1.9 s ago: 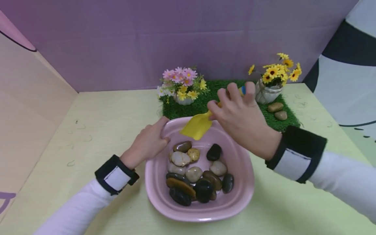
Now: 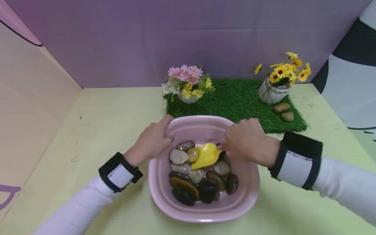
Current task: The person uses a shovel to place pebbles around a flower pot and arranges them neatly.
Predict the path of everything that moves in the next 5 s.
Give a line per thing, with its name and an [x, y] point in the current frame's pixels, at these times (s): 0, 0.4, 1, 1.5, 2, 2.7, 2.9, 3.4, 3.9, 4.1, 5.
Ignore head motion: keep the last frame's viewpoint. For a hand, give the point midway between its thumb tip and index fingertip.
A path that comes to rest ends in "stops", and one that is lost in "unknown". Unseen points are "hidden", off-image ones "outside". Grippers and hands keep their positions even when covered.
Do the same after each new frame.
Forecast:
yellow toy shovel: [207, 155] [205, 156] [199, 151] [189, 154] [192, 157] [197, 160] [195, 158] [188, 158] [187, 159] [187, 161] [193, 163]
small round tan pebble: [193, 155] [191, 154] [184, 148] [181, 154] [181, 158] [186, 162] [180, 163] [179, 163] [179, 165] [180, 167] [183, 173]
right hand: [229, 147] [229, 147] [223, 143] [209, 152] [216, 154] [221, 152] [219, 152] [209, 151] [212, 149] [210, 152] [215, 150]

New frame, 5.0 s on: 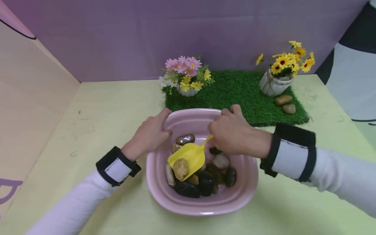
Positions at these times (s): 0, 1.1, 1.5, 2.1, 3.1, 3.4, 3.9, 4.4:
yellow toy shovel: [190, 157] [191, 161] [189, 160] [191, 163] [189, 174] [189, 173] [189, 172] [211, 142]
small round tan pebble: [181, 168] [187, 167] [185, 167] [187, 168] [188, 174] [190, 171] [195, 168] [216, 139]
long flat golden-brown pebble: [190, 180] [183, 177] [184, 178] [186, 178] [180, 185] [181, 183] [184, 181] [204, 149]
right hand: [213, 145] [209, 143] [204, 145] [209, 149] [206, 160] [208, 160] [211, 158] [232, 131]

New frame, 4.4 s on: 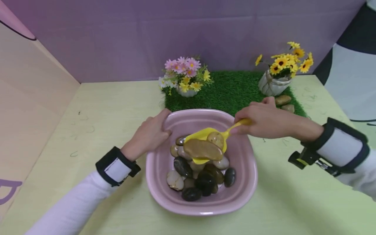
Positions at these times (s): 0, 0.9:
yellow toy shovel: [210, 142] [234, 108]
small round tan pebble: [216, 140] [240, 106]
long flat golden-brown pebble: [203, 149] [227, 110]
right hand: [231, 132] [258, 102]

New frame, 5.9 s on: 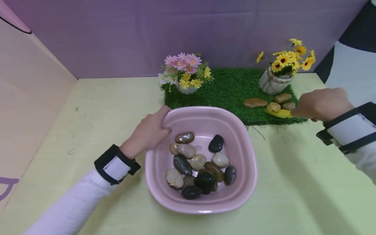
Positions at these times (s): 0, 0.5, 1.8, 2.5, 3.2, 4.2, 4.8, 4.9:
yellow toy shovel: [281, 114] [279, 111] [211, 134] [219, 157] [223, 157] [214, 167] stops
broad dark brown pebble: [214, 187] [214, 187] [214, 187] [214, 187] [214, 187] [203, 181] stops
right hand: [303, 115] [305, 113] [234, 116] [242, 138] [240, 140] [229, 149] stops

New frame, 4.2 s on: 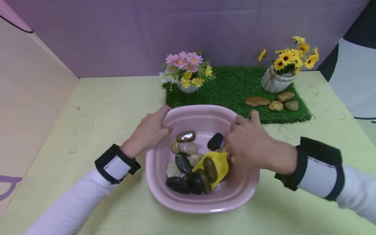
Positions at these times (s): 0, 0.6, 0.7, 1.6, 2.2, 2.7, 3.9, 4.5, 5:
yellow toy shovel: [216, 166] [217, 168] [218, 167] [209, 174] [199, 173] [197, 173] [198, 168] [225, 121] [251, 102]
narrow dark brown pebble: [210, 169] [213, 169] [214, 170] [205, 175] [197, 174] [196, 173] [201, 165] [229, 120] [253, 102]
broad dark brown pebble: [204, 181] [204, 183] [204, 183] [194, 185] [185, 185] [184, 184] [185, 173] [213, 121] [239, 100]
right hand: [231, 148] [233, 149] [234, 149] [225, 155] [220, 154] [219, 155] [222, 153] [251, 113] [278, 98]

